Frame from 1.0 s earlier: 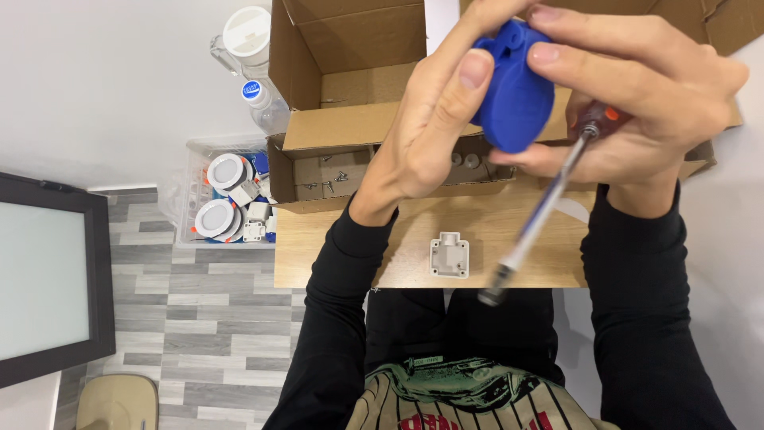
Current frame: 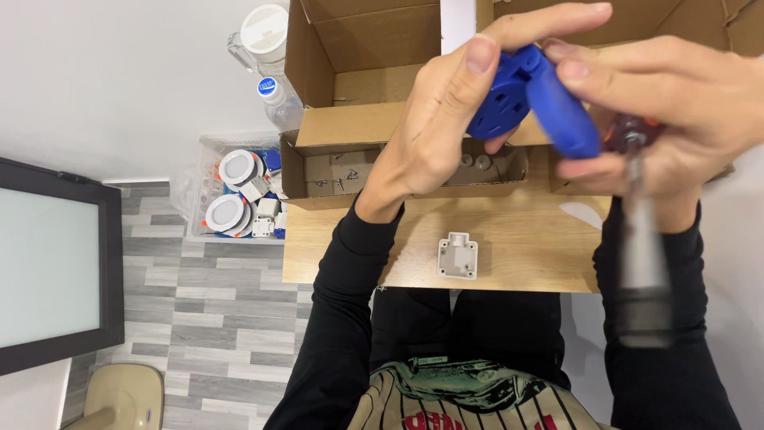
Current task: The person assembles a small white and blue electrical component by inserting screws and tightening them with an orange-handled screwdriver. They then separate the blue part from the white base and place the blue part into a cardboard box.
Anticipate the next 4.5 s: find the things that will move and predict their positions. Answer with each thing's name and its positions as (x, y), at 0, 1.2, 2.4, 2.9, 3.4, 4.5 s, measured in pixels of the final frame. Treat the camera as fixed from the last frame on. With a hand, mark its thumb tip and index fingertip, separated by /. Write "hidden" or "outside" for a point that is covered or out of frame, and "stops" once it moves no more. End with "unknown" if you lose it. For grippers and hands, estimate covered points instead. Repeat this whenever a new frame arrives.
blue flip-lid electrical socket: (525, 98) (524, 101) (539, 109) (533, 106) (549, 105) (535, 80)
orange-handled screwdriver: (635, 173) (585, 172) (647, 179) (659, 181) (651, 182) (638, 157)
left hand: (489, 41)/(590, 14) (539, 145)/(579, 19) (551, 165)/(554, 30) (547, 148)/(546, 52) (548, 160)/(543, 34) (494, 107)/(534, 24)
right hand: (558, 138)/(561, 89) (515, 139)/(563, 104) (576, 131)/(599, 86) (569, 168)/(623, 39) (574, 140)/(609, 66) (574, 86)/(602, 32)

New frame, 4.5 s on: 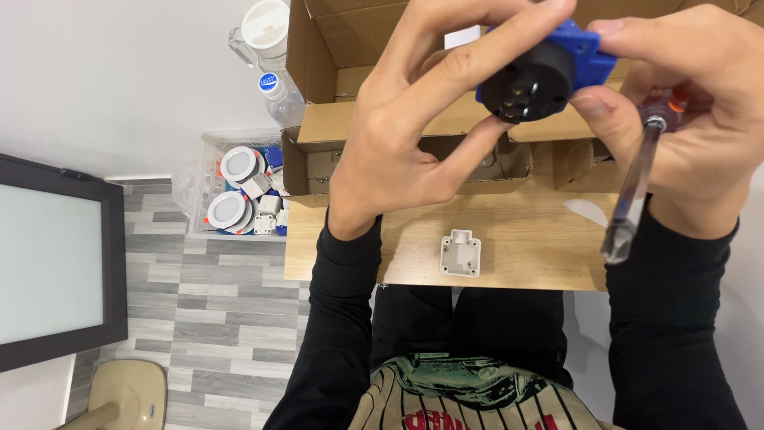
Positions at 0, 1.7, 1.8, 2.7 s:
blue flip-lid electrical socket: (540, 74) (397, 29) (403, 35) (433, 64)
orange-handled screwdriver: (645, 153) (489, 231) (470, 249) (487, 242)
left hand: (498, 102)/(540, 15) outside unknown
right hand: (579, 80)/(609, 25) (490, 227)/(455, 236) (470, 243)/(450, 257) (475, 269)/(457, 230)

